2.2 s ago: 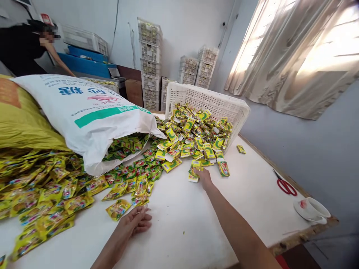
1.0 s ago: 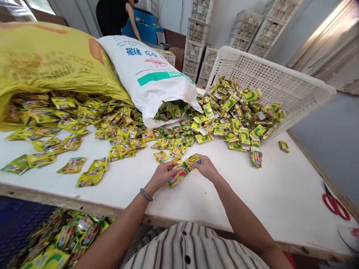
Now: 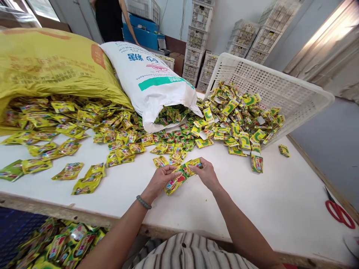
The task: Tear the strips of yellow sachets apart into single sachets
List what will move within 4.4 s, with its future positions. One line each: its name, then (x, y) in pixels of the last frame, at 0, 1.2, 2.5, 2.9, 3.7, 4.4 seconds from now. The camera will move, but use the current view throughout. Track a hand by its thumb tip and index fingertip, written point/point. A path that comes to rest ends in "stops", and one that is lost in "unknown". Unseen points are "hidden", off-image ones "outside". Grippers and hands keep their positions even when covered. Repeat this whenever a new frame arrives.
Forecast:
left hand: (182, 173)/(178, 169) (179, 170)/(176, 164) (177, 168)/(171, 162) (174, 167)/(169, 163) unknown
right hand: (188, 165)/(195, 168) (182, 164)/(179, 169) (179, 166)/(180, 166) (178, 172)/(175, 168) (186, 151)/(181, 144) (196, 163)/(197, 158)

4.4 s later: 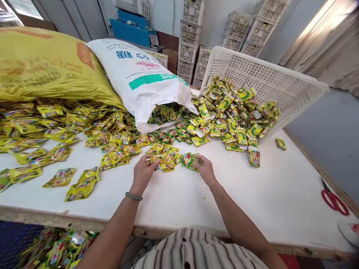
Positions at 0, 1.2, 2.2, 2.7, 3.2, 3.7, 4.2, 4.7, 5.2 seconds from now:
yellow-green candy box: (201, 140) (201, 140) (187, 151) (179, 157) (171, 161) (171, 175) stops
small bunch of yellow and green sachets: (194, 162) (173, 169) (186, 155) (192, 148) (185, 147) (183, 153) (180, 156) (180, 154) (176, 157)
left hand: (162, 160)/(155, 159) (174, 164)/(173, 168) (183, 167)/(181, 164) (181, 166)/(176, 148) (171, 159)/(169, 150) (178, 172)/(175, 166) stops
right hand: (193, 162)/(194, 157) (175, 163)/(180, 162) unknown

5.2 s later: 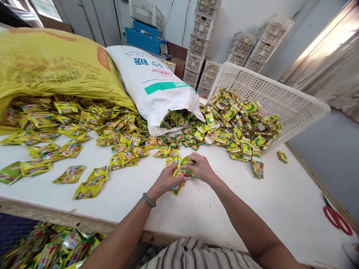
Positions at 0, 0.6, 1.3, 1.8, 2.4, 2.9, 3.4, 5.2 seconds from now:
left hand: (190, 177)/(186, 171) (190, 176)/(187, 168) (190, 176)/(188, 171) (191, 176)/(187, 172) (190, 174)/(187, 171) (189, 173)/(186, 170) (186, 169)/(181, 163) (180, 165)/(177, 162)
right hand: (182, 164)/(185, 166) (185, 161)/(189, 164) (189, 171)/(189, 167) (186, 169)/(190, 170) (183, 166)/(183, 171) (182, 171)/(181, 168) (182, 167)/(182, 167) (182, 173)/(180, 166)

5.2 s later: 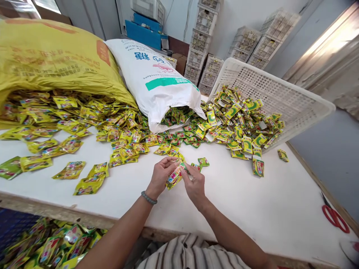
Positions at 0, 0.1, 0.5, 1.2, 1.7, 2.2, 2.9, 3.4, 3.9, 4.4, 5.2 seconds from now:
yellow-green candy box: (175, 176) (177, 180) (188, 211) stops
small bunch of yellow and green sachets: (194, 167) (194, 167) (191, 168) (196, 165) (186, 168) (187, 165) (187, 166) (234, 162) (250, 162) (208, 163) (209, 160)
yellow-green candy box: hidden hidden hidden hidden hidden hidden hidden hidden (247, 154) (198, 170) (197, 175)
left hand: (181, 162)/(177, 159) (185, 168)/(181, 163) (178, 163)/(177, 162) (179, 156)/(176, 159) (188, 166)/(184, 168) (191, 169)/(185, 165) (189, 170)/(184, 166) (208, 178)/(200, 179) (203, 170)/(196, 169) (204, 172)/(198, 163) (202, 172)/(200, 168)
right hand: (182, 170)/(180, 164) (188, 170)/(183, 172) (194, 169)/(191, 168) (196, 164)/(194, 163) (189, 165)/(190, 166) (193, 161)/(193, 167) (190, 162)/(193, 168) (231, 161)/(229, 160) (247, 156)/(248, 156) (204, 165)/(202, 160) (203, 160)/(207, 159)

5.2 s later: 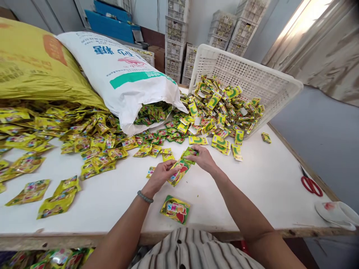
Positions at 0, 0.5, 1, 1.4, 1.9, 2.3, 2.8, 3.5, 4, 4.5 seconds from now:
yellow-green candy box: (178, 172) (178, 174) (178, 175) (178, 175) (177, 174) (175, 177) (177, 176) (176, 178) (172, 215) (172, 215)
left hand: (182, 168)/(182, 164) (185, 171)/(183, 164) (184, 167)/(182, 163) (184, 171)/(183, 164) (180, 164)/(176, 157) (180, 164)/(177, 161) (179, 164)/(173, 159) (179, 164)/(175, 160) (187, 187)/(187, 187) (170, 164)/(175, 159)
right hand: (184, 155)/(189, 154) (181, 155)/(186, 157) (183, 160)/(183, 165) (183, 162)/(184, 164) (182, 162)/(179, 159) (181, 163)/(179, 160) (180, 163)/(178, 162) (182, 170)/(179, 163) (197, 158)/(193, 158) (192, 162)/(187, 157)

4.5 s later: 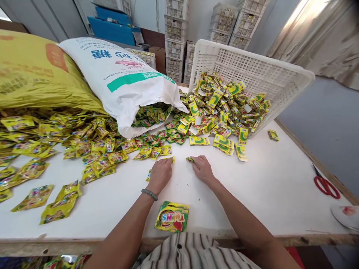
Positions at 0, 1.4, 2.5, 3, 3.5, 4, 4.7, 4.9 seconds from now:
small green sachet: (191, 160) (194, 166) hidden (195, 174) (199, 164) (195, 161) (188, 160) hidden
small yellow sachet: (170, 160) (186, 167) hidden (194, 176) (198, 165) (194, 161) hidden hidden
left hand: (170, 166)/(175, 161) (192, 168)/(188, 166) (188, 162)/(184, 164) (186, 164)/(188, 171) (187, 168)/(187, 166) (189, 172)/(189, 166) (189, 171)/(188, 165) (188, 168)/(186, 164)
right hand: (193, 164)/(188, 158) (188, 173)/(192, 163) unknown

